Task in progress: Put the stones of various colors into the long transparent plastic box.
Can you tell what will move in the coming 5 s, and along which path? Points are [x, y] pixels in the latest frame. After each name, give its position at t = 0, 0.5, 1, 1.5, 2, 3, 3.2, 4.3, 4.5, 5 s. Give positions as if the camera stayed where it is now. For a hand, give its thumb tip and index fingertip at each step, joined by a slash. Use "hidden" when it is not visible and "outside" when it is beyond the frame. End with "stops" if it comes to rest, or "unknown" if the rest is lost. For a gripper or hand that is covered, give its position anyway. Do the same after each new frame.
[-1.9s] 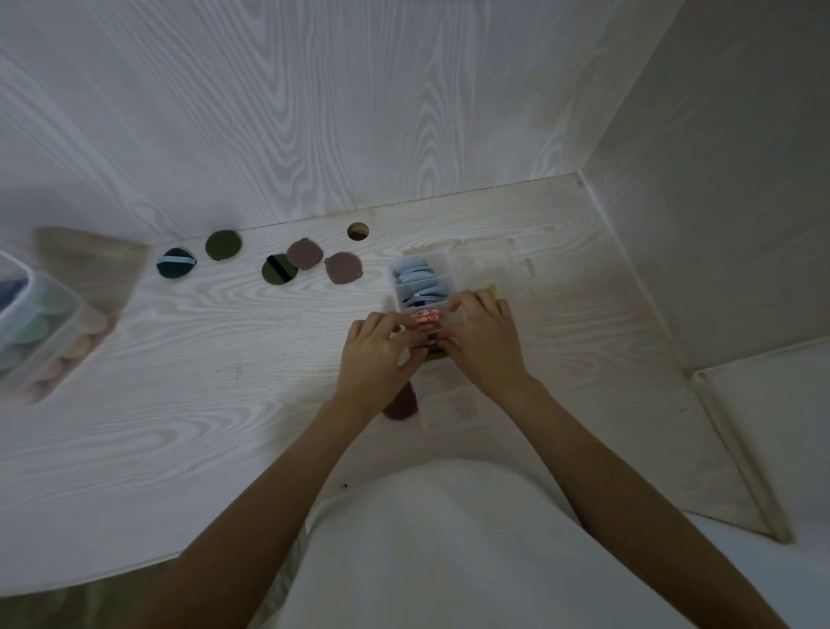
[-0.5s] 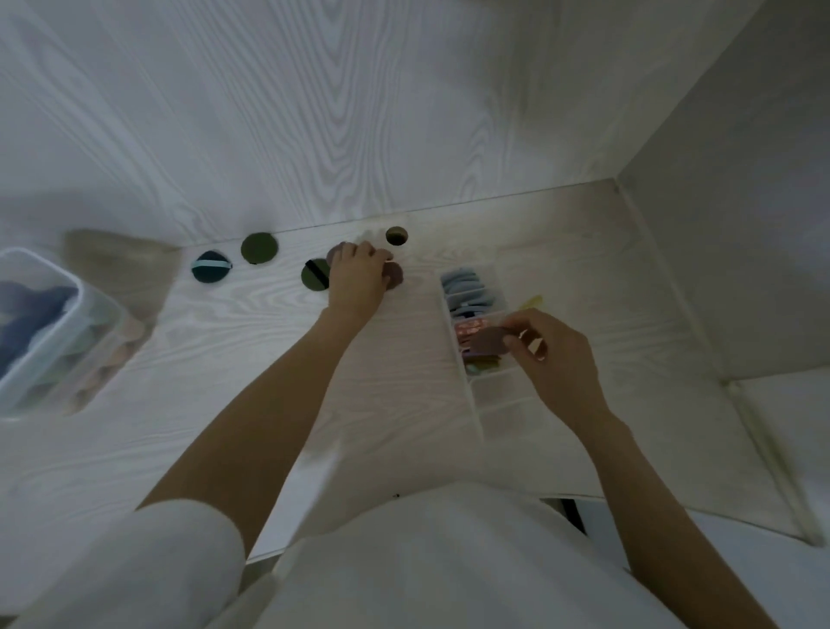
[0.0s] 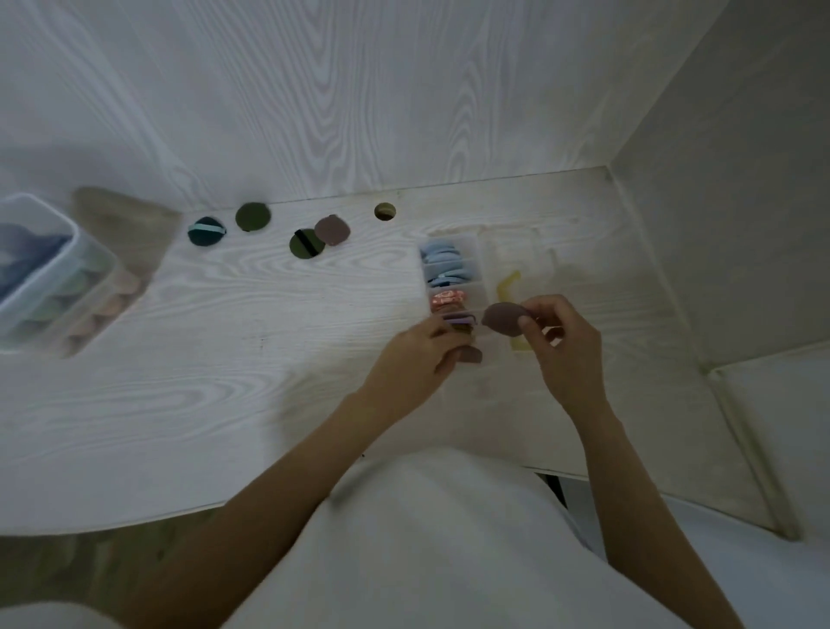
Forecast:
brown teardrop-shaped flat stone: [504, 318] [469, 346] [436, 340] hidden hidden hidden hidden hidden hidden hidden
mauve-brown flat stone: [467, 354] [466, 363] [434, 354] hidden hidden hidden hidden hidden hidden hidden
mauve-brown squarish flat stone: [332, 230] [332, 230] [332, 230] [332, 230] [334, 246] [410, 335] [413, 337] hidden hidden hidden
green round stone with black stripe: [306, 243] [306, 243] [306, 243] [306, 243] [306, 243] [306, 243] [306, 243] [339, 268] [359, 276] [478, 321]
dark teal round stone with light blue stripe: [206, 231] [206, 231] [206, 231] [206, 231] [206, 231] [206, 231] [206, 231] [226, 245] [255, 266] [417, 371]
left hand: [461, 348]/[473, 342] [452, 381]/[467, 369] [423, 362]/[428, 346] [362, 326]/[381, 317] [370, 323]/[382, 318] [393, 338]/[397, 335] [393, 336]/[399, 332] [213, 233]/[196, 225] [230, 248]/[224, 246] [394, 366]/[402, 359]
right hand: [523, 318]/[522, 310] [481, 351]/[483, 346] [443, 348]/[443, 339] [351, 227]/[341, 218] [334, 244]/[329, 215] [422, 322]/[421, 327] [415, 340]/[420, 341] [318, 253]/[308, 248] [325, 256]/[321, 232] [464, 325]/[473, 314]

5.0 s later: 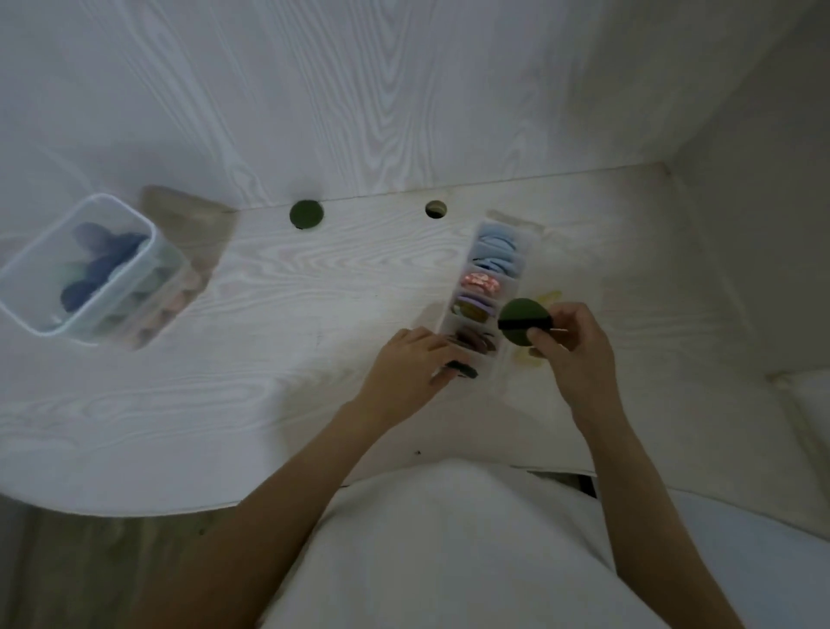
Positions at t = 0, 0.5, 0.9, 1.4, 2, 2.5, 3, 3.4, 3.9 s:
green round stone with black stripe: [524, 322] [467, 361] [456, 367] [474, 368] stops
dark teal round stone with light blue stripe: [462, 370] [459, 373] [452, 377] [466, 388] [469, 381] stops
olive green round stone: [306, 214] [306, 214] [306, 214] [306, 214] [322, 228] [451, 301] [463, 354] [462, 362] [485, 366]
left hand: [457, 368]/[463, 361] [444, 371]/[457, 369] [432, 361]/[437, 362] [409, 360]/[418, 358] [384, 328]/[399, 325] [434, 351]/[440, 345] [449, 357]/[452, 355] [457, 365]/[457, 362] [456, 328]/[448, 304]
right hand: [531, 329]/[542, 320] [476, 371]/[481, 364] [453, 369]/[455, 364] [372, 244]/[361, 237] [320, 228]/[316, 219] [454, 299]/[460, 292] [474, 349]/[472, 350] [463, 351]/[461, 357] [536, 350]/[533, 339]

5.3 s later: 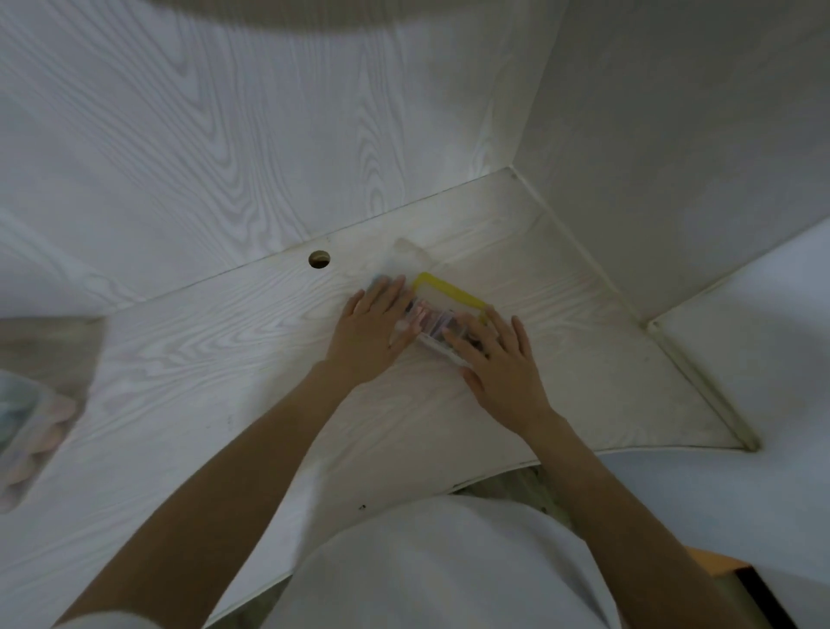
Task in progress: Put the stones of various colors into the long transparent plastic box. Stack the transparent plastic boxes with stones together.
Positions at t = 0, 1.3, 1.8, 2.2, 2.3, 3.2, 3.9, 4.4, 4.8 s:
long clear compartment box with yellow handle: [432, 311] [477, 179] [457, 194] stops
stacked clear tubs of colored egg-shaped stones: [23, 434] [23, 434] [23, 434] [23, 434] [23, 434] [165, 344] [486, 173] [506, 126] [515, 124]
left hand: [414, 324]/[406, 293] [442, 231]/[444, 189] [394, 242]/[395, 222] [31, 507]/[17, 497] outside [53, 393]/[40, 384] [430, 174]/[416, 164] [490, 122]/[460, 123] [494, 116]/[486, 113]
right hand: [466, 362]/[450, 329] [517, 209]/[514, 166] [470, 232]/[463, 226] [194, 404]/[184, 390] [78, 428]/[79, 400] [151, 335]/[169, 320] [557, 157]/[546, 156] [583, 99]/[566, 108] [569, 123]/[565, 121]

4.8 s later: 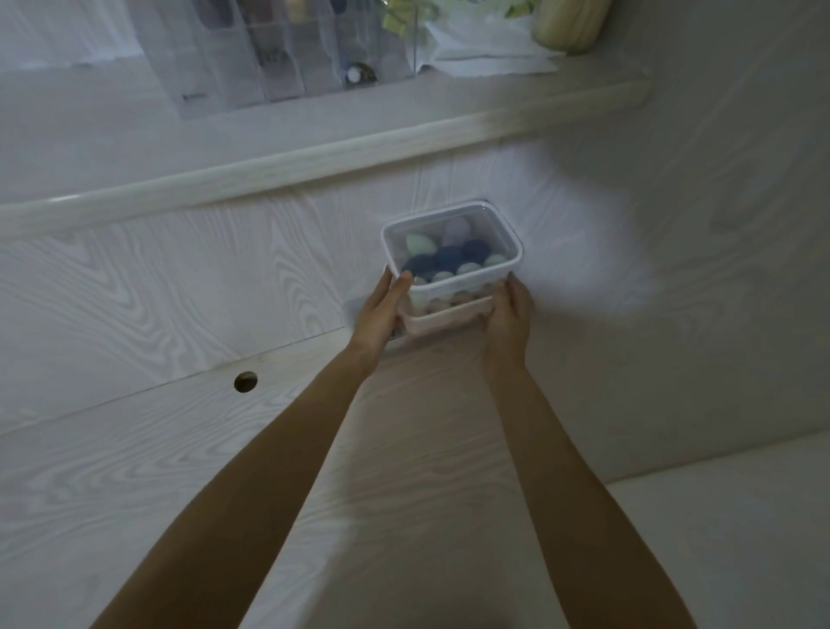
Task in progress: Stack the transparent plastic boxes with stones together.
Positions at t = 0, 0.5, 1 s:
left hand: [407, 274]/[409, 263] [385, 282]/[401, 288] [388, 282]/[413, 285]
right hand: [490, 281]/[493, 272] [486, 282]/[493, 269] [478, 283]/[472, 278]

